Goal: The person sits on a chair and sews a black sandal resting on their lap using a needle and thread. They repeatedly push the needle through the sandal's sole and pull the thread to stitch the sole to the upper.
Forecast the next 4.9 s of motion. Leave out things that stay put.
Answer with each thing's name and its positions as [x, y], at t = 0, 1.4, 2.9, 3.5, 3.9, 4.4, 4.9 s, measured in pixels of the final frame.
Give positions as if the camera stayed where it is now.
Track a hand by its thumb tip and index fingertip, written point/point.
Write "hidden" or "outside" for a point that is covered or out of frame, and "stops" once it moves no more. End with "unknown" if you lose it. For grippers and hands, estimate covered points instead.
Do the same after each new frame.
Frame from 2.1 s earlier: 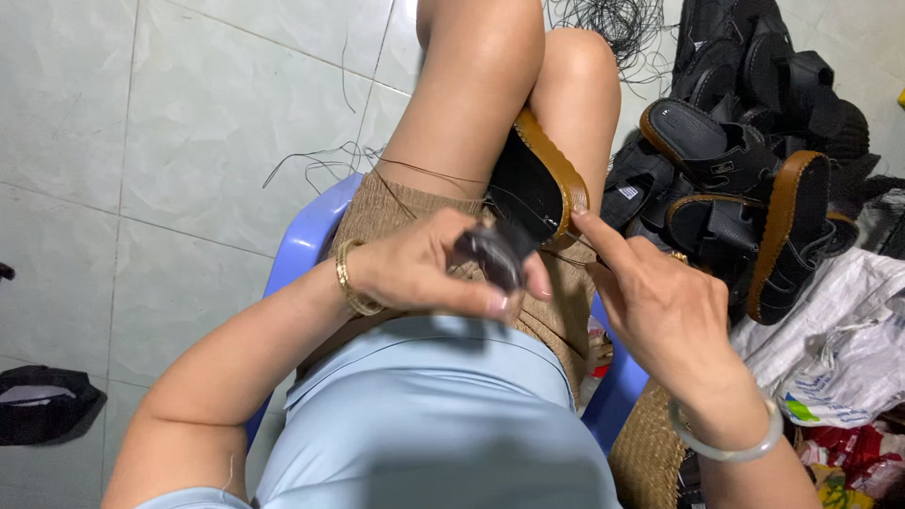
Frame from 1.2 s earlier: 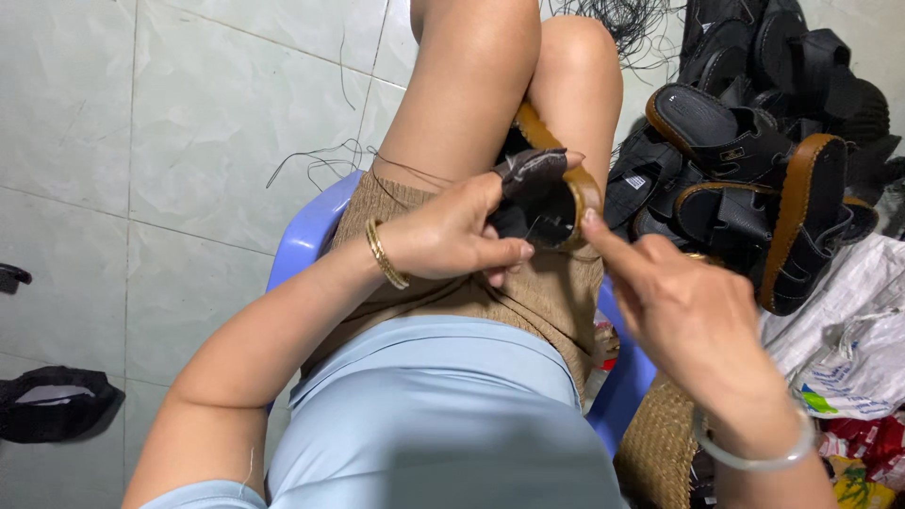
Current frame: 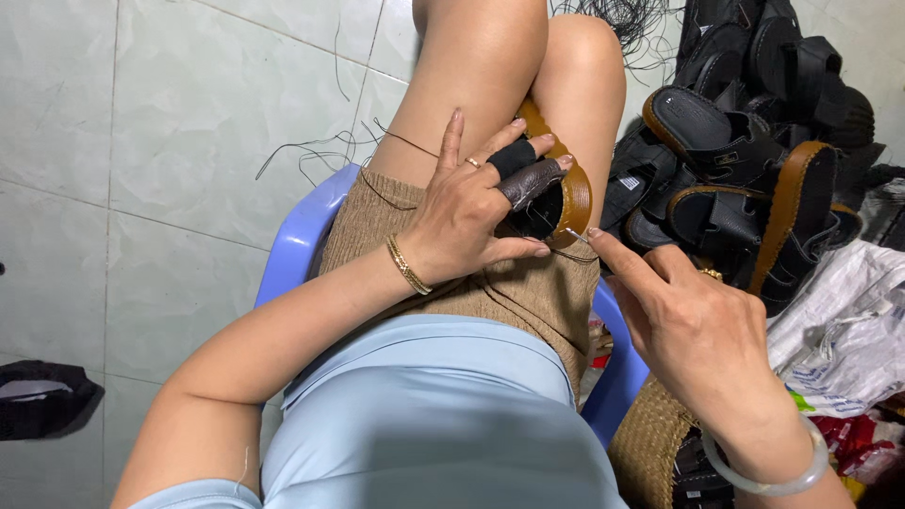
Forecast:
sewing awl needle: [583, 238] [578, 236] hidden hidden hidden [712, 223] hidden
black sewing thread: [417, 147] [433, 162] [474, 108] [471, 112] [580, 244] [453, 137] [456, 165]
left hand: [549, 256]/[562, 163] [520, 306]/[555, 277] [499, 185]/[504, 186] [538, 262]/[541, 219] [473, 205]/[505, 207] outside [370, 106]/[356, 117]
right hand: [611, 285]/[600, 236] [599, 262]/[583, 221] [576, 285]/[605, 272] [711, 265]/[704, 223] [632, 237]/[636, 202] [648, 232]/[639, 282] [684, 171]/[663, 177]

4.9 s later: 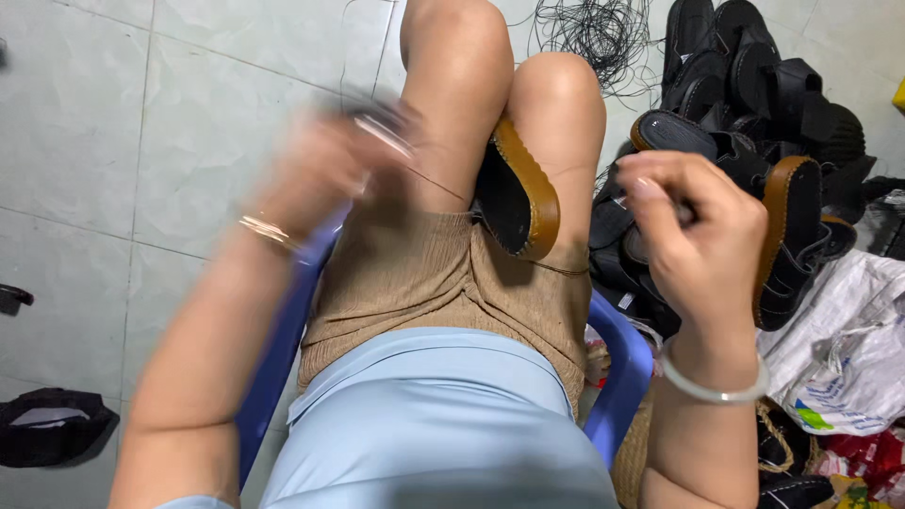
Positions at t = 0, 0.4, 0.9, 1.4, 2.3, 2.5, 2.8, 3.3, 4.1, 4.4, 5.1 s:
black sandal with tan sole: [518, 189] [512, 167] [512, 174] [515, 170] [525, 166] [530, 163] [526, 162] [513, 182] [516, 170] [518, 173] [505, 172]
sewing awl needle: hidden hidden hidden [548, 262] [556, 264] [562, 258] [557, 250] [557, 268] [555, 265] [612, 303] [619, 310]
black sewing thread: [441, 187] [406, 202] [430, 214] [390, 192] [390, 192] [390, 192] [390, 192] [386, 196] [389, 195] [393, 199] [450, 138]
left hand: [361, 136]/[347, 147] [159, 139]/[141, 128] [373, 222]/[360, 218] [500, 274]/[511, 199] [534, 273]/[543, 193] [542, 270]/[552, 193] [544, 266]/[553, 186] [504, 267]/[507, 232] [514, 283]/[491, 255] [534, 261]/[493, 244] [410, 118]/[367, 117]
right hand: [632, 181]/[618, 188] [539, 200]/[533, 168] [565, 226]/[576, 184] [580, 313]/[560, 256] [587, 314]/[565, 258] [603, 311]/[572, 254] [586, 292]/[567, 249] [565, 288]/[561, 254] [592, 308]/[563, 245] [667, 373]/[625, 299] [597, 303]/[592, 298]

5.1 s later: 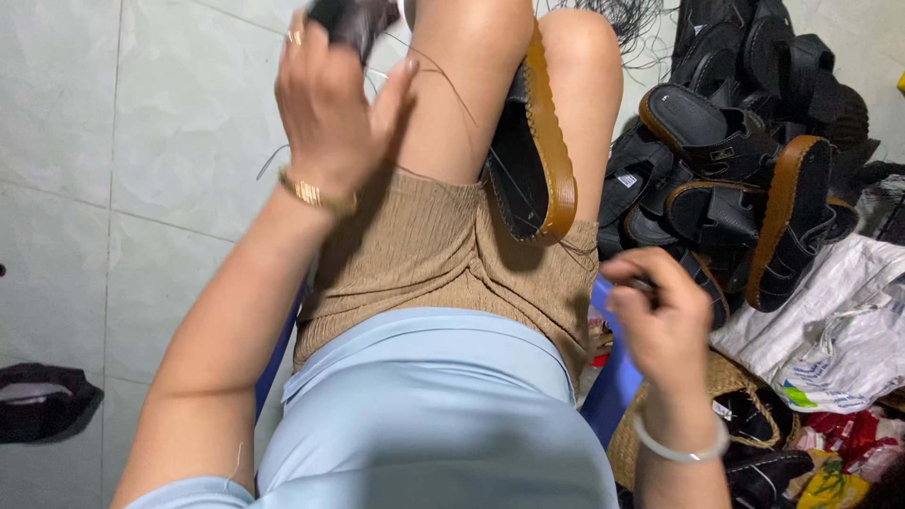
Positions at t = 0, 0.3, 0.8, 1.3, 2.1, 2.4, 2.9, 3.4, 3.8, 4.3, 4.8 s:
black sandal with tan sole: [534, 141] [534, 141] [534, 141] [534, 141] [534, 141] [534, 141] [534, 128] [540, 124] [540, 126] [534, 130] [525, 124]
sewing awl needle: [639, 287] [573, 285] hidden hidden [733, 184] [568, 227] [569, 224] [577, 218] [576, 221] [565, 221] [564, 233]
black sewing thread: [460, 102] [455, 114] [521, 221] [471, 95] [415, 155] [406, 167] [387, 164] stops
left hand: [420, 75]/[372, 73] [509, 271]/[482, 275] [457, 238]/[453, 201] outside/[428, 30] [317, 105]/[340, 87] [272, 93]/[254, 78] [539, 247]/[509, 174] [547, 244]/[509, 182] [547, 245]/[513, 178] [540, 245]/[501, 188] [507, 239]/[503, 229]
right hand: [616, 279]/[610, 274] [577, 244]/[562, 247] [871, 244]/[881, 243] [618, 241]/[616, 254] [698, 235]/[720, 196] [606, 278]/[588, 221] [609, 275]/[587, 218] [612, 273]/[593, 213] [611, 275]/[592, 213] [582, 254]/[574, 229] [579, 257]/[574, 230]

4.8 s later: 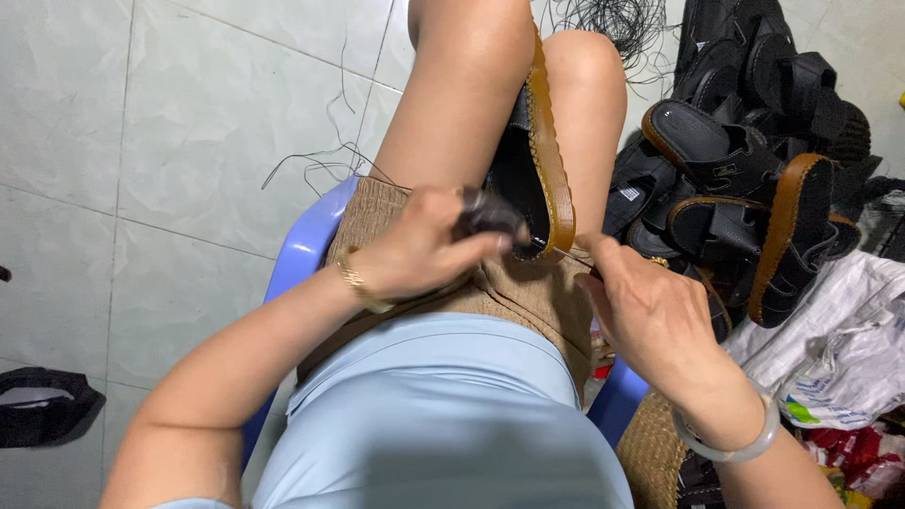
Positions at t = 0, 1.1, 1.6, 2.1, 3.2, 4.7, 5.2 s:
black sandal with tan sole: [536, 153] [539, 153] [539, 153] [539, 153] [539, 145] [559, 119] [559, 130]
sewing awl needle: [571, 256] [619, 346] [675, 249] hidden hidden hidden [567, 245]
black sewing thread: [396, 184] [517, 222] [460, 158] [519, 234] [442, 162] [479, 206] [398, 183]
left hand: [515, 264]/[511, 252] [499, 196]/[487, 190] [513, 288]/[475, 288] [479, 249]/[497, 199] [546, 261]/[511, 236] [462, 226]/[430, 223] [536, 266]/[526, 199]
right hand: [586, 280]/[581, 253] [629, 364]/[597, 320] [600, 258]/[585, 269] [804, 263]/[824, 234] [734, 240]/[687, 261] [590, 189]/[603, 138] [601, 291]/[578, 246]

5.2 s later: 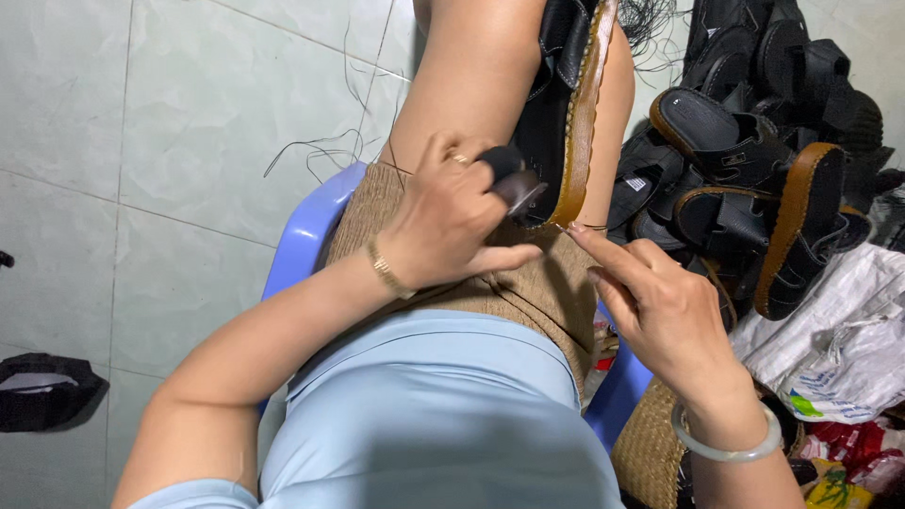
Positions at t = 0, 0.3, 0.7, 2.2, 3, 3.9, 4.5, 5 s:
sewing awl needle: [568, 230] [566, 227] [566, 221] [585, 241] [608, 253] [674, 244] [737, 236] [590, 220]
black sewing thread: [396, 164] [405, 163] [405, 163] [406, 172] [463, 100] [589, 218] [452, 131] [384, 137]
left hand: [537, 251]/[527, 182] [548, 242]/[518, 184] [553, 239]/[523, 182] [533, 231]/[503, 208] [490, 177]/[440, 179] [470, 229]/[470, 226] outside/[377, 9] [220, 40]/[224, 30]
right hand: [602, 278]/[580, 231] [599, 275]/[578, 227] [601, 281]/[579, 222] [627, 309]/[598, 245] [595, 245]/[593, 244] [661, 233]/[662, 202] [679, 245]/[659, 280] [622, 261]/[601, 212]

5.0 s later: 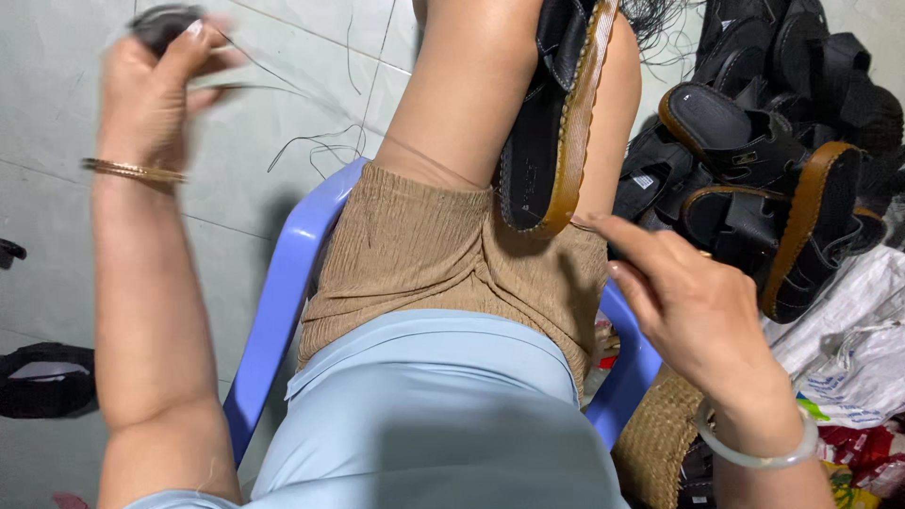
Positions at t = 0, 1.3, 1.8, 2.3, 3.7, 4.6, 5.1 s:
sewing awl needle: [585, 228] [566, 231] [564, 232] [555, 228] hidden hidden [697, 242]
black sewing thread: [382, 137] [400, 150] [407, 161] [417, 167] [585, 228] [602, 224] [576, 225]
left hand: [210, 44]/[215, 33] [519, 229]/[489, 237] [519, 207]/[493, 201] [514, 272]/[533, 258] [497, 187]/[537, 136] [552, 234]/[577, 188] [525, 222]/[519, 211]
right hand: [617, 270]/[596, 220] [577, 253]/[569, 207] [576, 251]/[562, 206] [575, 251]/[559, 206] [647, 269]/[636, 250] [648, 222]/[634, 246] [652, 253]/[624, 263]

